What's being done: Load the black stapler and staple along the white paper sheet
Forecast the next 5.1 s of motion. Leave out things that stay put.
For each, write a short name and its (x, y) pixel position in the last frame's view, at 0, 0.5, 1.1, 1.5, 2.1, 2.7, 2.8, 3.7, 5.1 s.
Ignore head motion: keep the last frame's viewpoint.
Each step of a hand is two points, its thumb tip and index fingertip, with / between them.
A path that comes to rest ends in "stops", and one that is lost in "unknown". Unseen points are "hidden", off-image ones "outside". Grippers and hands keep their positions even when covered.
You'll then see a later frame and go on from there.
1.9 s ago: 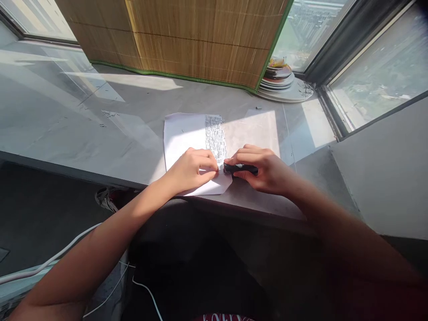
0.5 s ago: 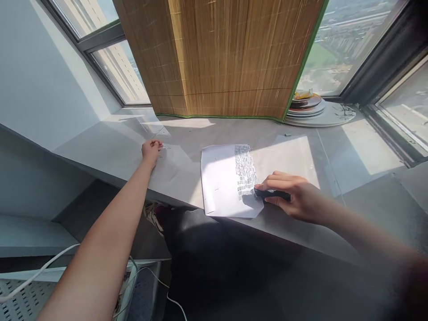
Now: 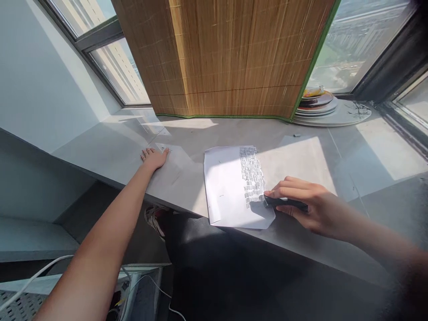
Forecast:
black stapler: (286, 203) (285, 202) (285, 201) (285, 203) (285, 202) (285, 202) (284, 203) (269, 170) (277, 168)
white paper sheet with writing: (236, 187) (236, 187) (236, 187) (236, 187) (236, 187) (236, 187) (236, 187) (236, 187) (274, 179)
left hand: (167, 149)/(152, 148) (182, 133)/(175, 128) (179, 137)/(170, 135) (189, 149)/(189, 141) (158, 132)/(159, 130) (165, 147)/(163, 146) (164, 146)/(164, 145) (165, 162)/(164, 160) (165, 161)/(166, 161)
right hand: (276, 203)/(266, 202) (273, 207)/(266, 202) (273, 207)/(266, 201) (276, 202)/(266, 202) (277, 202)/(267, 203) (276, 201)/(267, 201) (276, 201)/(266, 201) (264, 174)/(265, 171) (267, 141)/(274, 133)

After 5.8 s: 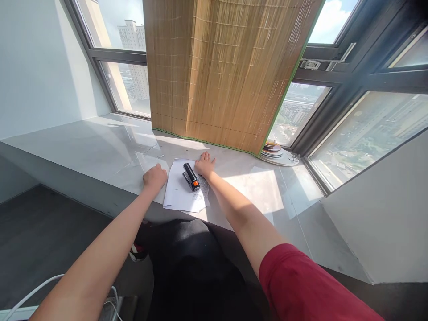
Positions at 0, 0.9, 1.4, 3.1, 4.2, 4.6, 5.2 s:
black stapler: (191, 177) (224, 184) (227, 184) (231, 181) (232, 179) (237, 177) (233, 179)
white paper sheet with writing: (185, 186) (220, 192) (227, 195) stops
left hand: (161, 171)/(160, 171) (201, 175)/(205, 174) (216, 181)/(219, 176) (204, 174)/(207, 170) (212, 170)/(214, 167) (214, 172)/(214, 168) (218, 171)/(213, 170)
right hand: (198, 160)/(201, 157) (228, 166)/(231, 161) (229, 184)/(235, 184) unknown

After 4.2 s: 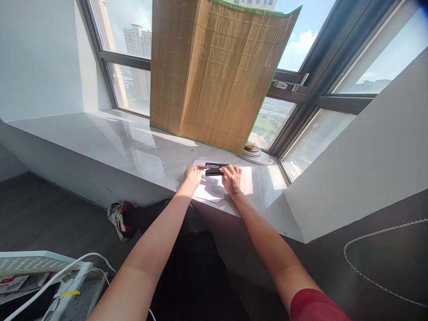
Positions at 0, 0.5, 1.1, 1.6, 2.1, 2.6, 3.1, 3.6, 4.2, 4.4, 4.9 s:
short strip of staples: hidden hidden hidden hidden hidden hidden (192, 153) (201, 150) (210, 163) stops
left hand: (198, 160)/(201, 158) (200, 162)/(200, 159) (202, 160)/(198, 159) (219, 169)/(213, 163) (218, 164)/(215, 163) (199, 151)/(200, 151) (192, 154)/(194, 156) (208, 152)/(207, 150) (212, 165)/(212, 165) stops
right hand: (225, 173)/(219, 173) (229, 173)/(225, 170) (218, 173)/(222, 172) (212, 175)/(210, 172) (214, 174)/(209, 171) (253, 163)/(250, 164) (247, 166)/(245, 165) (218, 173)/(216, 167) (224, 170)/(222, 166) stops

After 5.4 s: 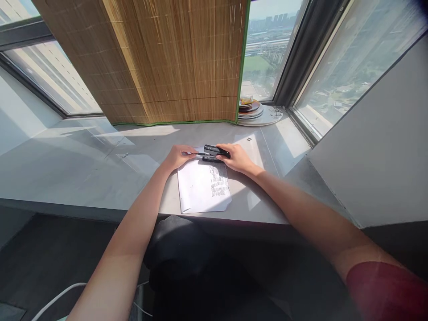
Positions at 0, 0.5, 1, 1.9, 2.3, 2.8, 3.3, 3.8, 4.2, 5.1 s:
black stapler: (215, 154) (214, 156) (215, 154) (249, 193) (247, 194) (243, 191) (242, 192) (246, 191) (209, 164) (257, 165)
white paper sheet with writing: (203, 181) (203, 181) (203, 181) (205, 178) (205, 178) (207, 179) (206, 180) (206, 180) (200, 183) (261, 181)
left hand: (199, 155)/(198, 154) (203, 157)/(203, 150) (203, 155)/(199, 150) (229, 203)/(228, 188) (226, 196)/(228, 191) (237, 205)/(230, 189) (238, 205)/(228, 189) (237, 205)/(226, 188) (223, 200)/(216, 205) (230, 223)/(216, 226)
right hand: (218, 156)/(213, 149) (214, 157)/(211, 150) (213, 159)/(213, 150) (260, 193)/(246, 185) (252, 195)/(237, 187) (251, 194)/(233, 184) (255, 195)/(230, 185) (259, 195)/(240, 183) (215, 165)/(207, 154) (253, 143)/(250, 136)

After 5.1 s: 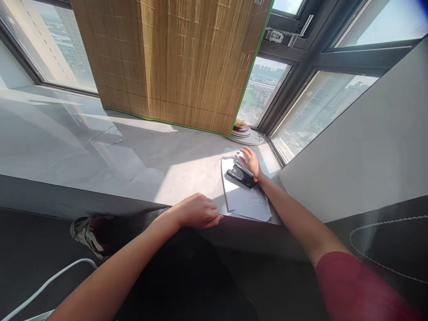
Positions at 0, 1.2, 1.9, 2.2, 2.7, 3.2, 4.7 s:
black stapler: (242, 175) (177, 162) (200, 166) (200, 166) (200, 167) (202, 167) (198, 164)
white paper sheet with writing: (245, 187) (182, 177) (205, 178) stops
short strip of staples: (238, 152) (171, 141) stops
left hand: (220, 217)/(206, 219) (212, 203)/(201, 210) (187, 180)/(186, 173) (187, 179)/(184, 174) (178, 165)/(184, 157) (160, 164)/(172, 155) (165, 164)/(177, 155)
right hand: (241, 156)/(239, 150) (177, 147)/(180, 140) (205, 146)/(202, 149) (202, 176)/(203, 168) (210, 168)/(208, 163) (217, 161)/(220, 168) (209, 169)/(204, 172)

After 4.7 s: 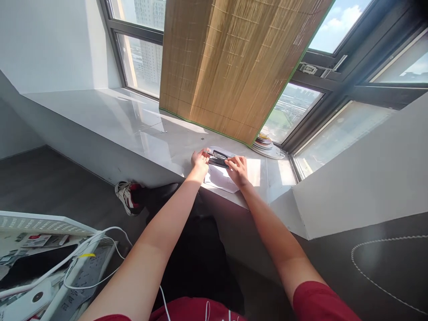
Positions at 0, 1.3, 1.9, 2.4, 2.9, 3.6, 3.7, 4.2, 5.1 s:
black stapler: (219, 160) (227, 160) (228, 161) (227, 161) (227, 161) (227, 161) (227, 161) (228, 162) (234, 157)
short strip of staples: (203, 139) (203, 139) (203, 139) (203, 139) (203, 139) (203, 139) (203, 139) (202, 138) (219, 143)
left hand: (196, 152)/(206, 147) (212, 142)/(215, 147) (235, 161)/(227, 168) (191, 147)/(199, 157) (189, 149)/(194, 156) (200, 140)/(202, 136) (201, 141)/(205, 138) (205, 139)/(206, 140) (224, 146)/(224, 144)
right hand: (228, 164)/(224, 165) (227, 161)/(235, 162) (229, 164)/(226, 163) unknown

